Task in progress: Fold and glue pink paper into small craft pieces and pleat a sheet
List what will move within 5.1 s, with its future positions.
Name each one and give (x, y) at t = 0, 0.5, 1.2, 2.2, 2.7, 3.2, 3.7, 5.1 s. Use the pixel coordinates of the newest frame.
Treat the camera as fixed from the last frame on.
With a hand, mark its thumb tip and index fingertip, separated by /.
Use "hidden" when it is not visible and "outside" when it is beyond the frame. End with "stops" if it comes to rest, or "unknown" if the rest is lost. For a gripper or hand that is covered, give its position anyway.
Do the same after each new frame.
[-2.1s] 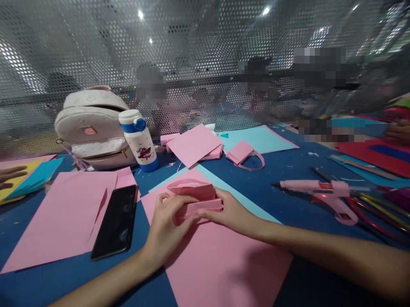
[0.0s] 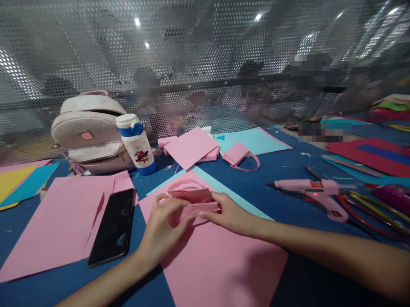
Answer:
small pink paper handbag: (193, 203) (192, 203) (191, 200) (193, 204) (191, 189) (187, 196) (185, 198) (198, 221)
left hand: (193, 211)/(193, 207) (185, 213)/(191, 207) (180, 209)/(188, 200) (190, 212)/(190, 206) (176, 203)/(170, 181) (205, 219)/(171, 177) (194, 217)/(170, 176) (202, 247)/(193, 206)
right hand: (198, 213)/(189, 196) (201, 209)/(190, 198) (204, 198)/(198, 196) (197, 211)/(190, 197) (205, 196)/(197, 177) (200, 213)/(187, 201) (205, 200)/(200, 183) (206, 243)/(190, 206)

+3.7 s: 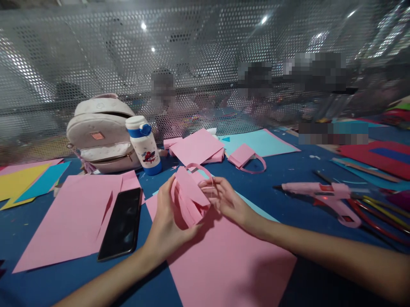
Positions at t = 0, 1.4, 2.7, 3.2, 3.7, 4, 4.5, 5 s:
small pink paper handbag: (191, 198) (205, 221) (206, 216) (207, 220) stops
left hand: (200, 217)/(177, 176) (208, 247)/(199, 206) (190, 216)/(194, 209) (193, 226)/(198, 222) (188, 221)/(198, 217) (186, 222)/(196, 216) (185, 222)/(197, 214) (190, 219)/(197, 216)
right hand: (211, 201)/(205, 184) (212, 243)/(196, 206) (212, 229)/(203, 204) (213, 237)/(202, 208) (213, 236)/(203, 209) (213, 238)/(202, 209) (214, 247)/(201, 214) (209, 240)/(200, 215)

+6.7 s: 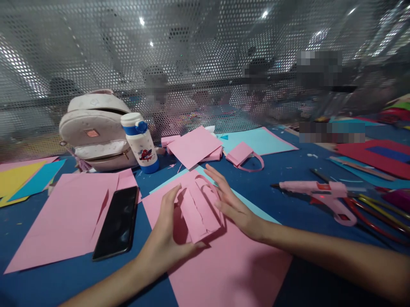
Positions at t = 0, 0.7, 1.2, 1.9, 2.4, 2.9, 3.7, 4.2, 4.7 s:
small pink paper handbag: (199, 211) (201, 218) (202, 219) (204, 221) (203, 220) (203, 216) (182, 197) (188, 202) (184, 207)
left hand: (206, 242)/(182, 187) (208, 249)/(186, 191) (209, 250)/(193, 207) (207, 248)/(199, 214) (207, 249)/(199, 214) (201, 241)/(199, 211) (192, 218)/(162, 176) (191, 216)/(165, 177) (179, 205)/(177, 187)
right hand: (214, 200)/(206, 171) (211, 218)/(189, 198) (208, 217)/(190, 200) (210, 202)/(193, 200) (206, 205)/(192, 204) (209, 201)/(193, 198) (209, 196)/(196, 191) (210, 193)/(210, 202) (198, 170)/(202, 179)

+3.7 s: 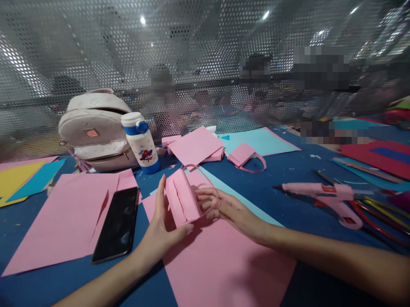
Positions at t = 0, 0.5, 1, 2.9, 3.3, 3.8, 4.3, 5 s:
small pink paper handbag: (183, 199) (189, 202) (189, 199) hidden (240, 141) stops
large pink paper sheet: (222, 260) (222, 260) (222, 260) (222, 260) (222, 260) (221, 271) (226, 270) (212, 227)
left hand: (193, 221)/(163, 177) (192, 218)/(165, 178) (180, 207)/(178, 188) (185, 215)/(183, 192) (164, 208)/(155, 197) (162, 208)/(163, 198) (170, 200)/(162, 203) (174, 198)/(174, 190)
right hand: (211, 198)/(197, 192) (212, 195)/(212, 204) (200, 172)/(204, 180) unknown

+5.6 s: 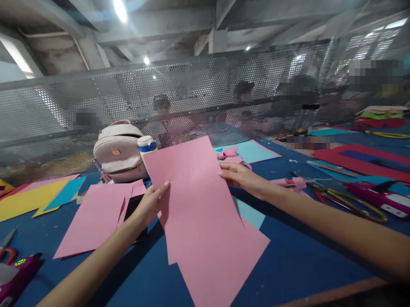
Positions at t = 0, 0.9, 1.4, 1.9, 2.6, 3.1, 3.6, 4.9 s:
large pink paper sheet: (194, 196) (212, 231) (209, 226) (210, 229) (211, 237) (210, 225) (210, 228) (220, 235)
left hand: (172, 181)/(173, 179) (183, 209)/(182, 203) (180, 200)/(183, 201) (176, 201)/(180, 202) (170, 191)/(178, 192) (172, 200)/(180, 199) unknown
right hand: (215, 172)/(211, 172) (220, 207)/(206, 199) (218, 194)/(208, 185) (223, 203)/(209, 198) (227, 210)/(206, 208) (220, 194)/(210, 185) (218, 195)/(210, 189) (205, 203)/(197, 207)

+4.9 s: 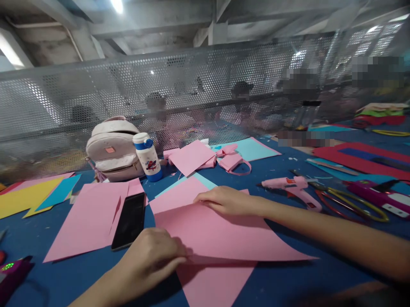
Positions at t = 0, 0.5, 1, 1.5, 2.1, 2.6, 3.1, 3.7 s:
large pink paper sheet: (218, 236) (210, 230) (204, 228) (210, 240) (208, 224) stops
left hand: (186, 257)/(189, 266) (185, 239)/(166, 255) (181, 228)/(185, 231) (175, 227)/(185, 218) (207, 265)/(223, 248) (200, 256)/(216, 243) (194, 250)/(202, 233) (193, 246)/(202, 230)
right hand: (203, 203)/(195, 207) (193, 206)/(184, 210) (219, 221)/(216, 223) (237, 226)/(240, 229) (215, 207)/(226, 213) (213, 206)/(224, 210) stops

